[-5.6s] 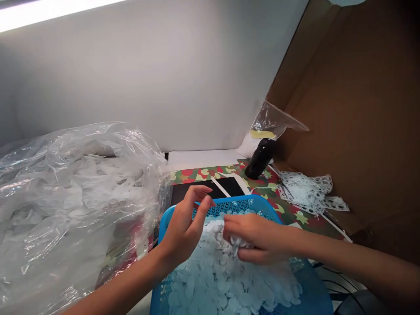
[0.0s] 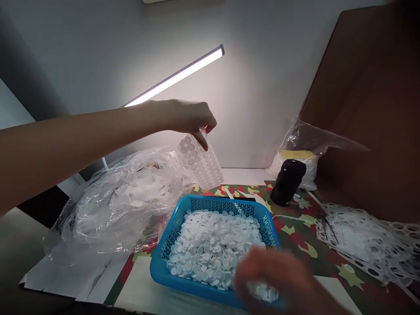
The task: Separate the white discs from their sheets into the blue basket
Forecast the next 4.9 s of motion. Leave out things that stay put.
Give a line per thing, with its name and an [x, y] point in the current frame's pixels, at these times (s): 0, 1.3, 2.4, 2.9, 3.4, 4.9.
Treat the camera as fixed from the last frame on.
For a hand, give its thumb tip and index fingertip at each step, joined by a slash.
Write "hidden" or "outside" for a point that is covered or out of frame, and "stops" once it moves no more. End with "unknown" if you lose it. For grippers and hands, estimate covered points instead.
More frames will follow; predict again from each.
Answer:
translucent sheet of white discs: [201, 163] [217, 247] [220, 267] [221, 243] [218, 240] outside
left hand: [208, 132]/[201, 132] outside outside unknown
right hand: [239, 256]/[228, 240] [224, 211]/[214, 205] [229, 214]/[221, 210] [220, 212]/[211, 204] [230, 210]/[213, 200] [194, 276]/[207, 273]

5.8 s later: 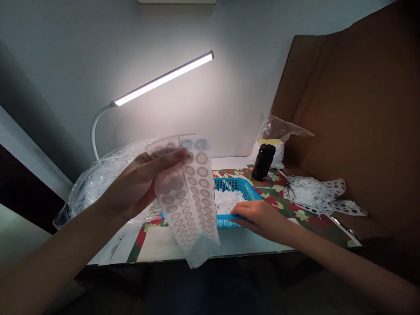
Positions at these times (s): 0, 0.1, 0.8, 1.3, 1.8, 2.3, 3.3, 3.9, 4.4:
translucent sheet of white discs: [188, 198] [193, 192] [204, 250] [191, 231] [191, 225] [208, 201] [206, 198] [203, 191] [202, 192]
blue plastic basket: [213, 204] [212, 199] [209, 197] [213, 205] [216, 212] [211, 212] stops
white pen-shaped craft knife: [217, 175] [217, 175] [217, 175] [217, 175] [217, 175] [216, 174] [214, 173] [220, 153] [212, 166]
left hand: [186, 152]/[191, 159] [191, 145]/[196, 152] [205, 237]/[211, 246] [182, 212]/[188, 216] [183, 204]/[190, 211] [210, 171]/[215, 175] [207, 177]/[203, 181] [202, 173]/[198, 175] [202, 174]/[200, 176]
right hand: [233, 219]/[233, 221] [231, 209]/[233, 211] [231, 208]/[232, 208] [230, 227]/[230, 227] [235, 248]/[231, 240] [241, 234]/[239, 238] [217, 170]/[216, 172] [217, 151]/[218, 156] [202, 168]/[201, 171]

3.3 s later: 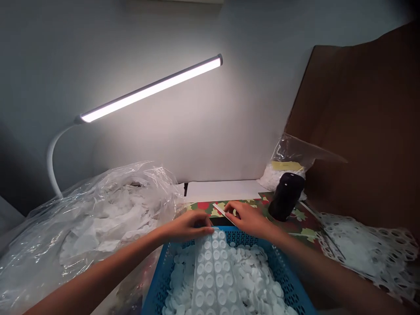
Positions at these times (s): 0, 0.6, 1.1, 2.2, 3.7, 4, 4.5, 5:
translucent sheet of white discs: [215, 276] [209, 255] [207, 258] [209, 261] [208, 263] [210, 261] stops
white pen-shaped craft knife: [222, 212] [222, 179] [194, 198] [193, 201] [193, 214] [198, 203] [193, 204] [198, 203]
left hand: [215, 230]/[209, 234] [207, 218]/[200, 221] [206, 220]/[204, 222] stops
right hand: [227, 211]/[225, 213] [226, 182]/[227, 189] [208, 218]/[207, 222] [217, 213]/[210, 216] [209, 234]/[202, 234] [218, 216]/[213, 218] [213, 219]/[208, 223] [217, 216]/[210, 220]

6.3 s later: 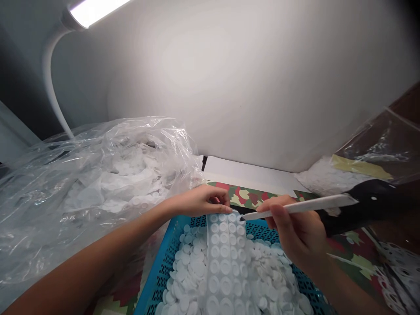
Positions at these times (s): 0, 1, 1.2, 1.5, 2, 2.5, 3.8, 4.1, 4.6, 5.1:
white pen-shaped craft knife: [295, 207] [307, 200] [304, 200] [287, 198] [277, 200] [278, 203] [285, 215] [283, 215] [279, 221] [264, 221]
left hand: [234, 212]/[227, 214] [227, 200]/[238, 213] [224, 201]/[242, 215] [225, 203]/[241, 213] [224, 205]/[238, 216] [228, 204]/[242, 213] stops
right hand: [272, 209]/[262, 218] [289, 197]/[269, 208] [287, 196]/[268, 208] [272, 195]/[260, 205] [262, 203]/[253, 209] [258, 207]/[251, 214] [259, 215]/[254, 223] [258, 215]/[256, 225] [253, 221]/[252, 230] [245, 223]/[253, 236]

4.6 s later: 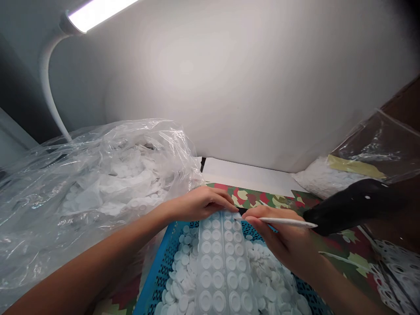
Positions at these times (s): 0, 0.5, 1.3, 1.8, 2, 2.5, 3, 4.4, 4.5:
translucent sheet of white discs: [223, 265] [222, 265] [221, 266] [224, 266] [225, 266] [219, 276] [218, 278] [229, 268] [227, 269]
white pen-shaped craft knife: [276, 221] [261, 221] [256, 209] [289, 203] [284, 206] [283, 201] [303, 199] [290, 196] [288, 194]
left hand: [224, 206]/[241, 215] [225, 206]/[240, 216] [226, 208]/[242, 218] [224, 209]/[243, 217] [227, 206]/[246, 211] [233, 210]/[238, 212] [214, 232]/[209, 242] [229, 201]/[244, 208] [230, 203]/[243, 209]
right hand: [250, 221]/[249, 231] [242, 223]/[251, 237] [243, 218]/[246, 230] [268, 204]/[257, 211] [265, 207]/[254, 215] [272, 199]/[258, 210] [292, 191]/[272, 206] [283, 189]/[266, 203] [283, 187]/[266, 200]

